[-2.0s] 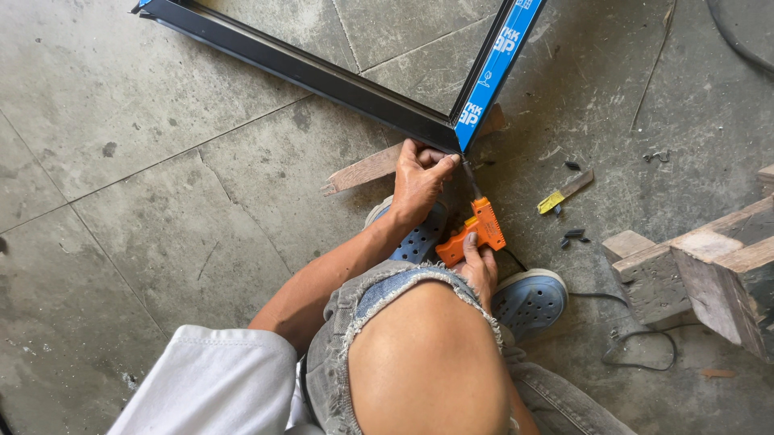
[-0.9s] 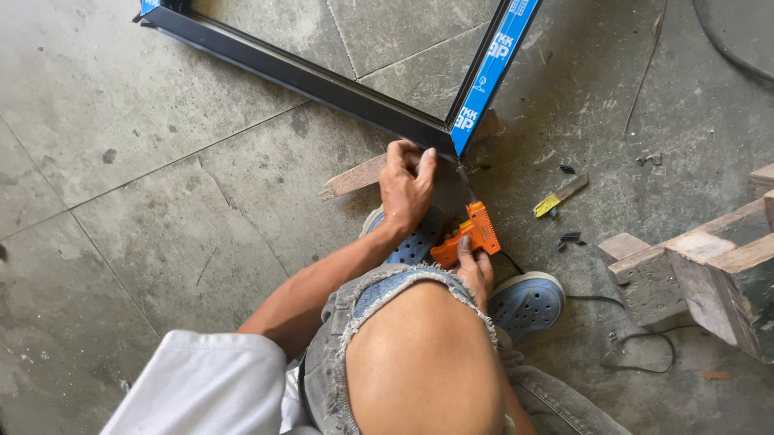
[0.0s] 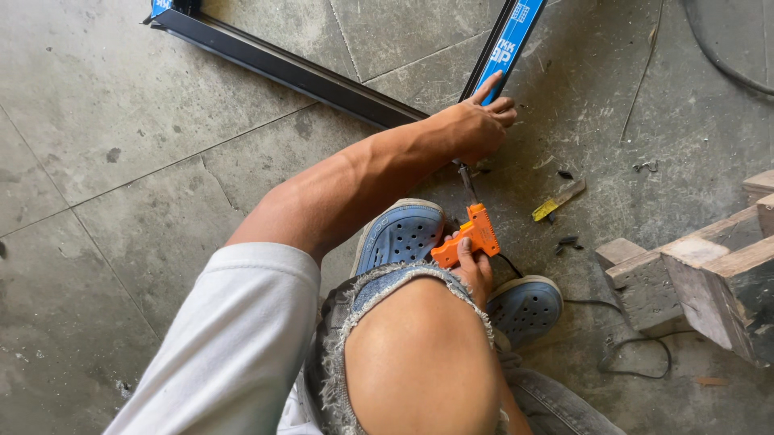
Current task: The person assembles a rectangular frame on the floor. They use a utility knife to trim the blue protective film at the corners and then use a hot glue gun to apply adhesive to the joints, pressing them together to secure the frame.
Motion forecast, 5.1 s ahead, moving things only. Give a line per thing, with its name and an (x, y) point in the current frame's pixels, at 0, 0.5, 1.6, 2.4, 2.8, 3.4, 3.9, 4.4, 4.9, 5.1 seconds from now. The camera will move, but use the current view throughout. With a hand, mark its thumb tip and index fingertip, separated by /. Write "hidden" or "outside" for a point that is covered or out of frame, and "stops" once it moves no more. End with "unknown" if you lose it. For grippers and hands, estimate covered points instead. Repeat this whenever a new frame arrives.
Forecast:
left hand: (496, 142)/(497, 142) (497, 138)/(491, 139) (454, 160)/(432, 151) (451, 160)/(427, 150) (452, 160)/(430, 150) (452, 160)/(428, 149) (453, 160)/(431, 149) stops

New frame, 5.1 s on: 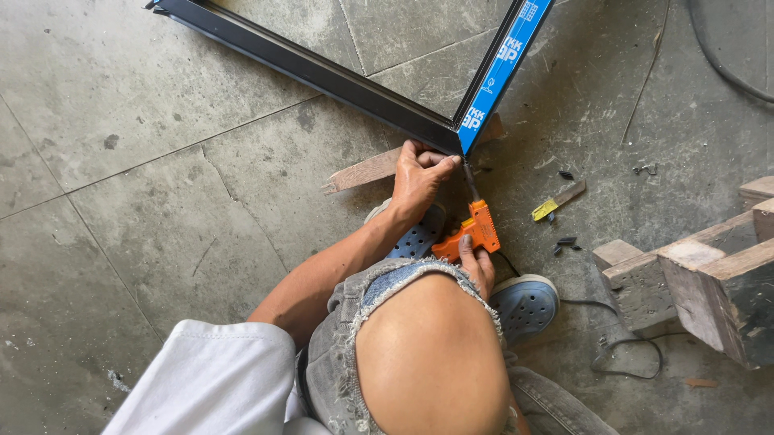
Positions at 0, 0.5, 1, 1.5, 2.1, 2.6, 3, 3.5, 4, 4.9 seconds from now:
orange gun-shaped heating tool: (476, 228) (459, 214) (459, 214) (459, 214) (459, 214) (459, 214) (459, 214) (459, 214) (459, 214) (502, 219)
left hand: (458, 158)/(438, 147) (456, 159)/(435, 148) (458, 158)/(436, 145) (459, 160)/(438, 147) (450, 160)/(448, 154) (453, 153)/(452, 156) (453, 153)/(451, 156) (455, 154)/(452, 157) (453, 159)/(452, 156) (472, 175)/(467, 181)
right hand: (456, 230)/(462, 238) (491, 199)/(497, 195) (469, 154)/(468, 151) (466, 157)/(464, 157) (476, 159)/(465, 164) (467, 156)/(461, 159) (468, 158)/(460, 157) (468, 159)/(457, 156) (468, 161)/(464, 160) (489, 215)/(521, 218)

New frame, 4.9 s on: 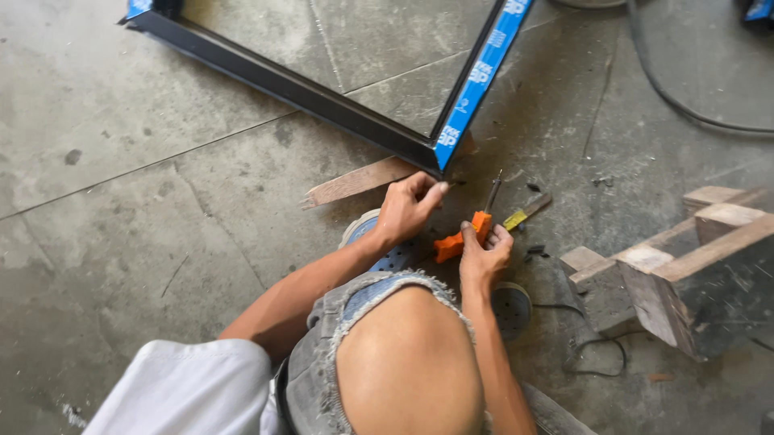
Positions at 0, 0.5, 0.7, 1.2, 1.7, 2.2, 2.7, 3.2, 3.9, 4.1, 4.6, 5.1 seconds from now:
orange gun-shaped heating tool: (476, 231) (469, 222) (476, 207) (486, 215) (490, 217) (465, 250) (464, 248) stops
left hand: (445, 187)/(441, 194) (418, 172)/(419, 180) (420, 168)/(420, 177) (431, 186)/(429, 186) (433, 180)/(424, 171) (433, 176)/(424, 167) (431, 176)/(419, 164) stops
right hand: (462, 225)/(492, 226) (453, 224)/(479, 215) (455, 205)/(488, 194) (475, 217)/(507, 206) (500, 208)/(507, 212) (467, 260)/(471, 265) (457, 255)/(459, 256) (457, 251)/(459, 257) (455, 251)/(456, 255) (453, 251)/(455, 259) (452, 242)/(455, 246) (453, 248)/(456, 256)

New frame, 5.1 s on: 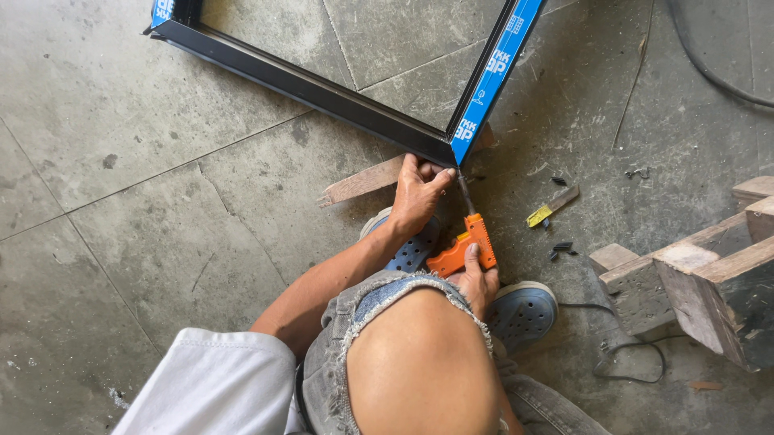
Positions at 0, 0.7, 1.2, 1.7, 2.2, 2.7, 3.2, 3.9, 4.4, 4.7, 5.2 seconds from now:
orange gun-shaped heating tool: (473, 243) (472, 244) (472, 244) (471, 244) (470, 243) (468, 242) (464, 241) (460, 240) (487, 225) (480, 215) (480, 215)
right hand: (474, 246)/(478, 254) (471, 242)/(483, 247) (476, 246)/(484, 247) (472, 244)/(480, 249) (471, 239)/(478, 244) (471, 246)/(472, 254) (469, 238)/(467, 246) (462, 235)/(462, 245) (496, 223)/(517, 217) (467, 170)/(467, 166) (465, 170)/(463, 168)

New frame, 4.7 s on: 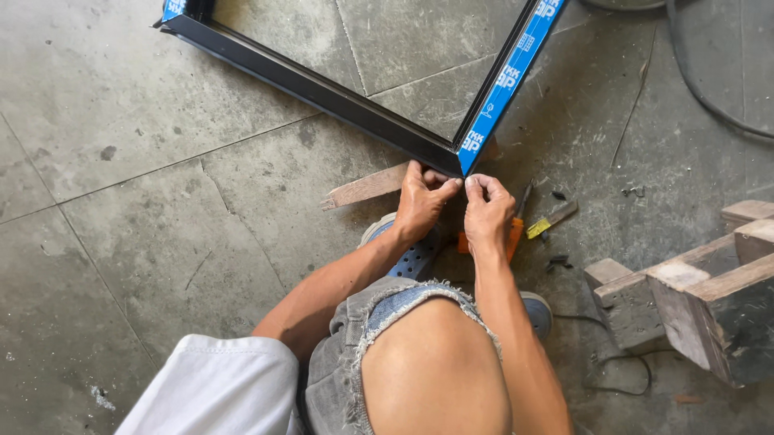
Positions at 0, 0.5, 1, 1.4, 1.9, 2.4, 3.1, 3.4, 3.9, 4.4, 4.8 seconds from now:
utility blade with yellow handle: (551, 219) (551, 219) (551, 219) (551, 219) (551, 219) (551, 217) (565, 200) (493, 182) (478, 185) (525, 187) (561, 188)
left hand: (457, 180)/(439, 165) (460, 181)/(441, 167) (450, 184)/(439, 165) (448, 183)/(439, 165) (450, 182)/(440, 164) (457, 185)/(461, 186) (464, 185)/(466, 186) (466, 185)/(468, 187) (467, 191)/(468, 193) (471, 193)/(471, 202) (456, 184)/(447, 181)
right hand: (472, 180)/(472, 176) (470, 180)/(467, 178) (472, 180)/(469, 181) (472, 182)/(468, 182) (465, 180)/(464, 181) (543, 225)/(549, 226) (561, 202)/(565, 200) (506, 181)/(502, 180) (491, 188)/(486, 185) (474, 188)/(469, 188) (566, 206)/(607, 198)

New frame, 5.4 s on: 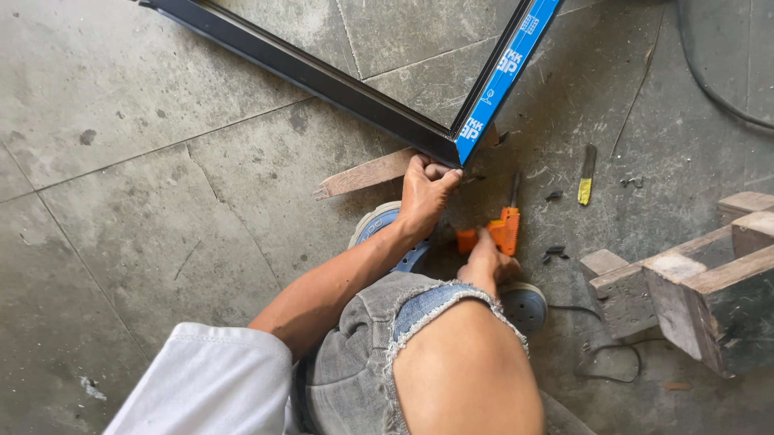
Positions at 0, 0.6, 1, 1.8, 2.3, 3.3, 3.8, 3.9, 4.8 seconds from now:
orange gun-shaped heating tool: (502, 231) (500, 244) (486, 244) (493, 245) (534, 232) (531, 213) stops
right hand: (478, 223)/(493, 251) (483, 254)/(509, 257) (462, 256)/(492, 260) (461, 251)/(490, 257) (526, 248)/(547, 246) (536, 225)/(553, 220) (534, 226)/(550, 220) stops

